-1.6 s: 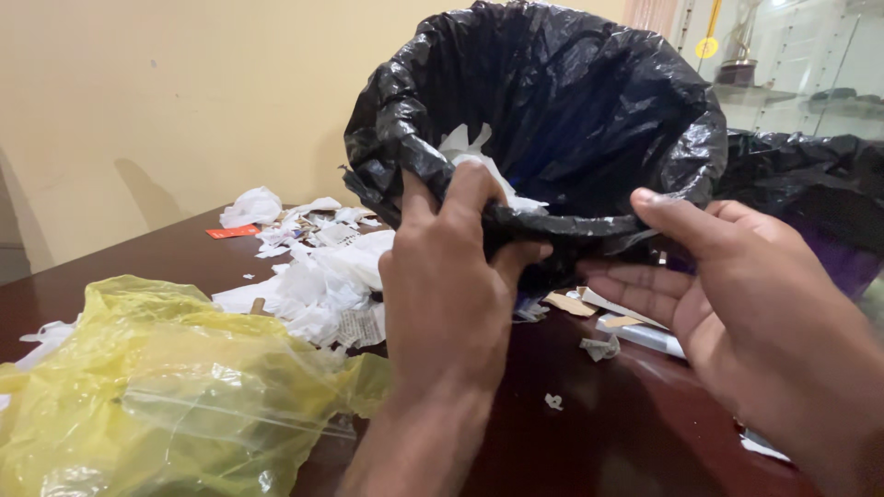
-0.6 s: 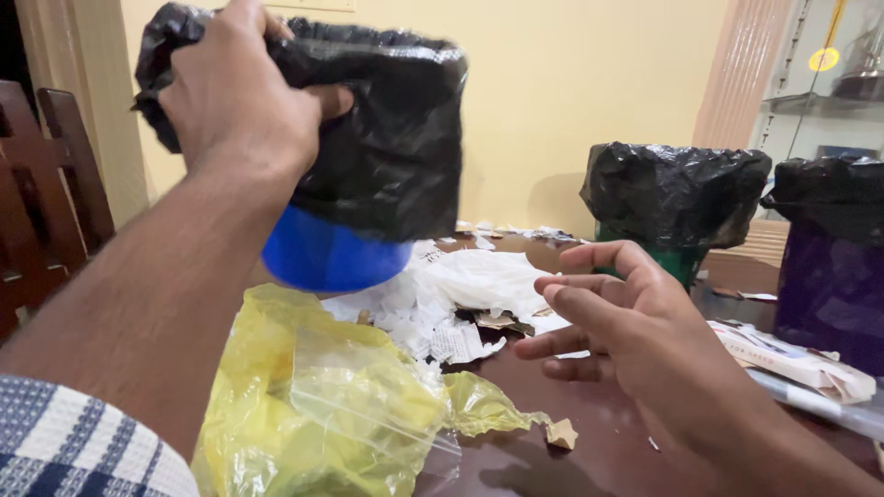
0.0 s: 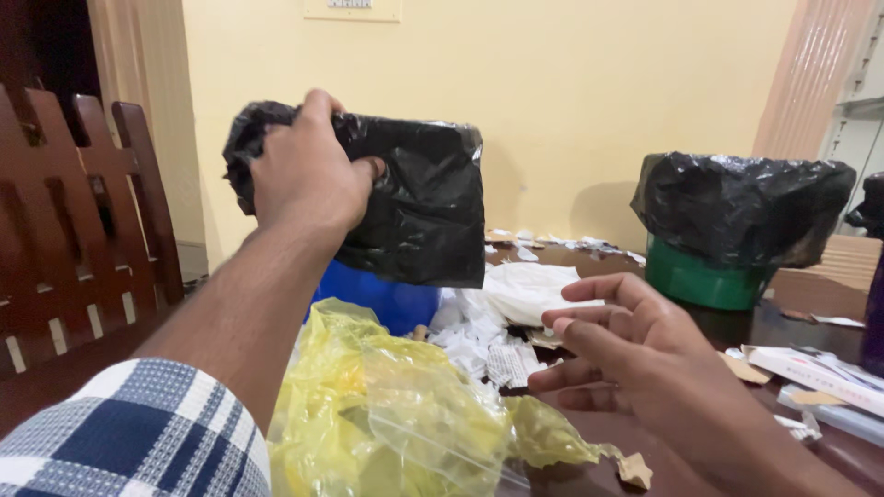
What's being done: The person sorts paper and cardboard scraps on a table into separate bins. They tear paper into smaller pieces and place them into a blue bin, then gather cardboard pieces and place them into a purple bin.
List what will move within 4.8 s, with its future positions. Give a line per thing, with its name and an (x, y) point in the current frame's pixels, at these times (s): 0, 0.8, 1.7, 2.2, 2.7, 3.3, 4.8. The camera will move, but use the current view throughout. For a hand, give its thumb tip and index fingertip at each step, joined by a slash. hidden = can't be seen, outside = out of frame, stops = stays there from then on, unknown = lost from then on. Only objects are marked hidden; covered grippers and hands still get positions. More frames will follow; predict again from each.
blue bin with black liner: (366, 214) (418, 258) stops
purple bin with black liner: (873, 276) (873, 276) (873, 276) (873, 276) (873, 276) (873, 276) outside
left hand: (381, 170)/(331, 117) (367, 179)/(328, 146) (737, 340)/(703, 333) (808, 355)/(777, 352) (808, 359)/(780, 352) (788, 345)/(769, 347) (772, 348)/(762, 353)
right hand: (558, 314)/(572, 307) (539, 308)/(544, 299) (831, 345)/(829, 343) outside outside/(882, 304) outside outside

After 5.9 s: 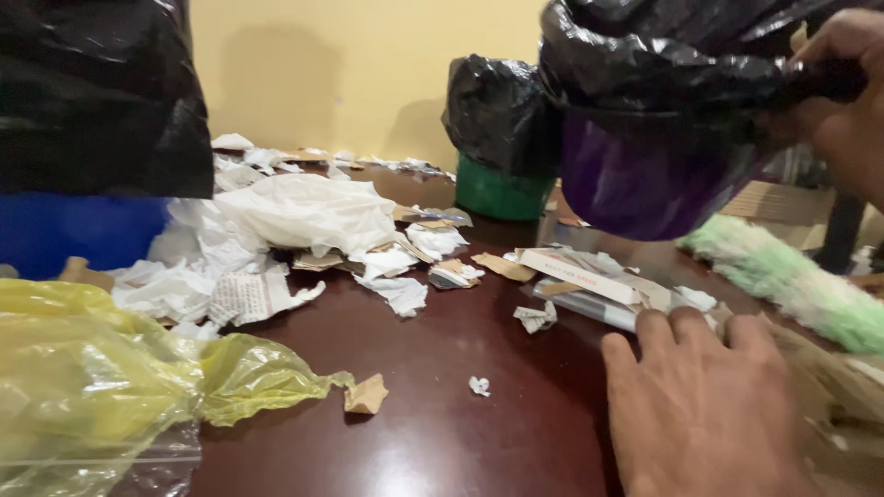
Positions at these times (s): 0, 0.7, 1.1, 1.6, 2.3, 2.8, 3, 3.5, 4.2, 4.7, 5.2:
purple bin with black liner: (670, 104) (499, 124) (476, 143) (521, 158) stops
large printed cardboard piece: (849, 449) (849, 449) (849, 449) (849, 449) (806, 475) outside outside (851, 185) (673, 211) (523, 137) (514, 133)
left hand: (802, 447)/(721, 342) (746, 432)/(686, 353) (741, 413)/(675, 372) (687, 429)/(643, 360) (710, 383)/(664, 352) (717, 324)/(687, 319) (692, 320)/(669, 322) outside/(752, 316) (703, 253)/(648, 267) (492, 140)/(443, 132) (508, 132)/(455, 90)
right hand: (761, 105)/(785, 89) (641, 194)/(634, 181) (651, 238)/(602, 206) (659, 284)/(622, 225) outside/(878, 459) outside outside outside (756, 230)/(751, 210) (650, 277)/(640, 241) (645, 315)/(632, 276)

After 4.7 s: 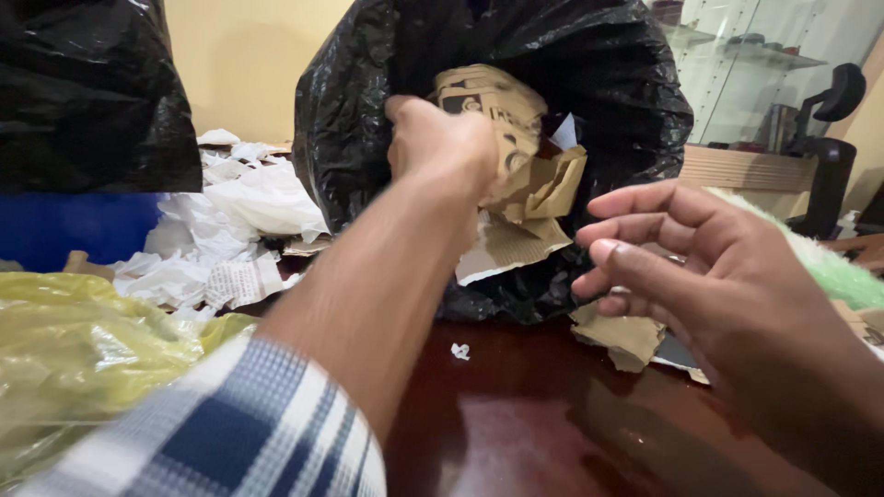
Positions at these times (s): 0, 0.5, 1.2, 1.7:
large printed cardboard piece: (490, 124) (487, 122) (512, 170) (496, 157)
left hand: (464, 128)/(420, 123) (483, 121)/(431, 83) (493, 115)/(456, 126) (482, 147)/(480, 154)
right hand: (608, 250)/(603, 219) (605, 285)/(596, 251) (585, 321)/(579, 284) (589, 308)/(583, 275)

